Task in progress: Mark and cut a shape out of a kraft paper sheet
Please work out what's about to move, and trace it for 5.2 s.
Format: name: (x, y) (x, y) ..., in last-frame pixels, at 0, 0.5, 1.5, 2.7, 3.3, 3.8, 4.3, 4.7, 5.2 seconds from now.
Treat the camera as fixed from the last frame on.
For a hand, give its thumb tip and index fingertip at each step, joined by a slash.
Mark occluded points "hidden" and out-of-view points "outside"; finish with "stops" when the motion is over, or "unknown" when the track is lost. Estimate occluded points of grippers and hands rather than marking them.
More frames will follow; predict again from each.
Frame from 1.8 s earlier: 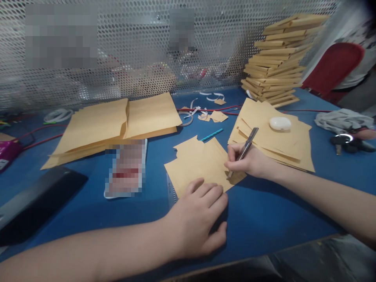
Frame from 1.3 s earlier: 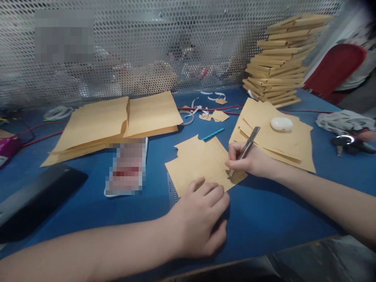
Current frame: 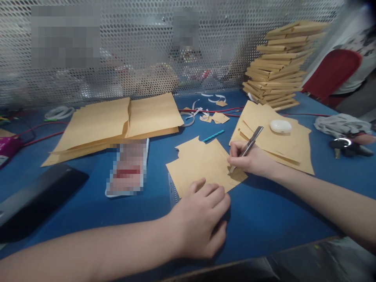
metal utility knife: (248, 146) (255, 143) (271, 174) (269, 185) (269, 188) (272, 190) (265, 155) (257, 149) (255, 151)
left hand: (227, 224)/(232, 202) (228, 225)/(232, 202) (224, 221)/(227, 193) stops
right hand: (228, 161)/(237, 160) (230, 150)/(241, 153) (231, 169)/(236, 172) (231, 174)/(237, 175) (232, 176)/(239, 177) (233, 179)/(240, 177) (230, 160)/(235, 159) (231, 155)/(239, 160) (229, 157)/(244, 160)

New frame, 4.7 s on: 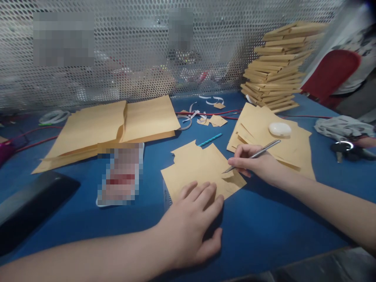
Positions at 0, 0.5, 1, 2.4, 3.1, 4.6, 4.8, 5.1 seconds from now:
metal utility knife: (256, 155) (254, 156) (253, 156) (256, 150) (259, 148) (260, 145) (260, 145) (261, 153)
right hand: (228, 161)/(237, 165) (227, 163)/(242, 165) (227, 163)/(241, 166) (235, 158)/(247, 161) (236, 159)/(247, 160) (239, 155)/(250, 157) (239, 154)/(250, 156) (237, 149)/(249, 163)

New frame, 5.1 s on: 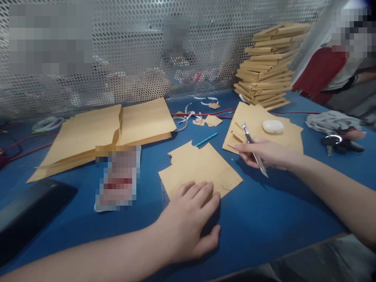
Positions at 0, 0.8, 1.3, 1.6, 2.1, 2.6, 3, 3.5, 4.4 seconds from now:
metal utility knife: (254, 150) (253, 171) (253, 170) (253, 166) (237, 121) (225, 112) (221, 121) (221, 127) (221, 127)
notched kraft paper sheet: (197, 170) (197, 170) (197, 170) (197, 170) (197, 170) (197, 170) (197, 170) (197, 170) (202, 155)
small kraft paper offcut: hidden (232, 180) (232, 179) (231, 174) (213, 120) stops
left hand: (219, 228)/(221, 198) (219, 229)/(225, 193) (219, 228)/(224, 192) (221, 230)/(223, 194) (218, 228)/(222, 207) (218, 227)/(217, 208) (217, 226)/(218, 209) (218, 225)/(217, 207) (190, 180)/(201, 159)
right hand: (232, 147)/(244, 161) (233, 178)/(245, 180) (234, 178)/(245, 178) (232, 173)/(245, 179) (220, 117)/(229, 130) (216, 112)/(217, 109) (213, 122)/(214, 117) (210, 152)/(216, 154) (220, 157)/(211, 158)

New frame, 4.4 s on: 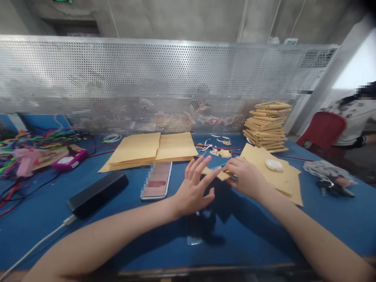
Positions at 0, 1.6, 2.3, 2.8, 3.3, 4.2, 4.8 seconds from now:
notched kraft paper sheet: (219, 173) (235, 202) (228, 192) (231, 195) (226, 190) (231, 193) (228, 192)
clear plastic ruler: (194, 229) hidden (264, 169) (232, 177) (227, 176) stops
left hand: (210, 186)/(221, 168) (221, 216)/(239, 216) (226, 219)/(241, 202) (237, 226)/(240, 206) (233, 212)/(241, 203) (230, 205)/(240, 204) (232, 206)/(240, 205)
right hand: (231, 176)/(225, 176) (217, 269)/(194, 248) (306, 270)/(285, 256) (248, 193)/(249, 206) (252, 201)/(243, 202) (243, 188)/(241, 190) (240, 183)/(235, 180)

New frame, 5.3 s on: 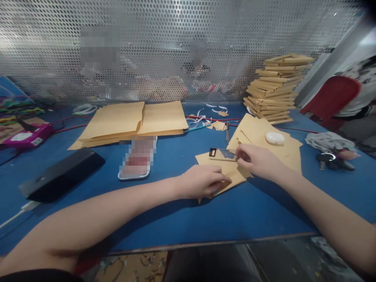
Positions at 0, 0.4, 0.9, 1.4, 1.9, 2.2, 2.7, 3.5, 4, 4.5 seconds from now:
notched kraft paper sheet: (222, 171) (221, 168) stops
clear plastic ruler: (228, 155) (233, 176) (219, 194) (220, 203) (225, 208) (231, 208) (243, 208) (241, 193) (217, 198) (226, 205)
left hand: (221, 183)/(229, 182) (222, 185)/(225, 185) (225, 185)/(227, 177) (226, 184)/(227, 181) (225, 184)/(226, 183) (225, 184)/(227, 182) (225, 184)/(226, 183) (222, 185)/(226, 184) (224, 186)/(221, 183) (224, 185)/(226, 181)
right hand: (239, 157)/(238, 158) (242, 164)/(235, 166) (237, 184)/(224, 188) (233, 189)/(221, 194) (236, 190)/(226, 197) (241, 191)/(232, 199) (247, 191)/(240, 200) (249, 182)/(238, 187) (234, 191)/(219, 195) (238, 189)/(227, 198)

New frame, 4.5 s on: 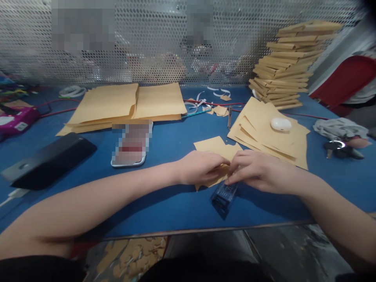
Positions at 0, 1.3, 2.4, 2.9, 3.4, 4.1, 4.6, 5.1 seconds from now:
notched kraft paper sheet: (218, 154) (218, 156) (224, 160) (224, 161) (223, 161) (222, 161) (220, 158) (219, 157)
clear plastic ruler: (226, 193) (233, 147) stops
left hand: (223, 173)/(226, 170) (215, 176)/(235, 167) (226, 193)/(225, 182) (225, 188)/(226, 184) (220, 189)/(226, 180) (222, 185)/(222, 183) (219, 174)/(216, 178) (215, 170)/(232, 169)
right hand: (239, 178)/(227, 186) (244, 149)/(232, 145) (247, 175)/(237, 176) (247, 174)/(238, 177) (250, 175)/(238, 176) (247, 177)/(238, 176) (237, 169)/(235, 173) (232, 164)/(226, 164)

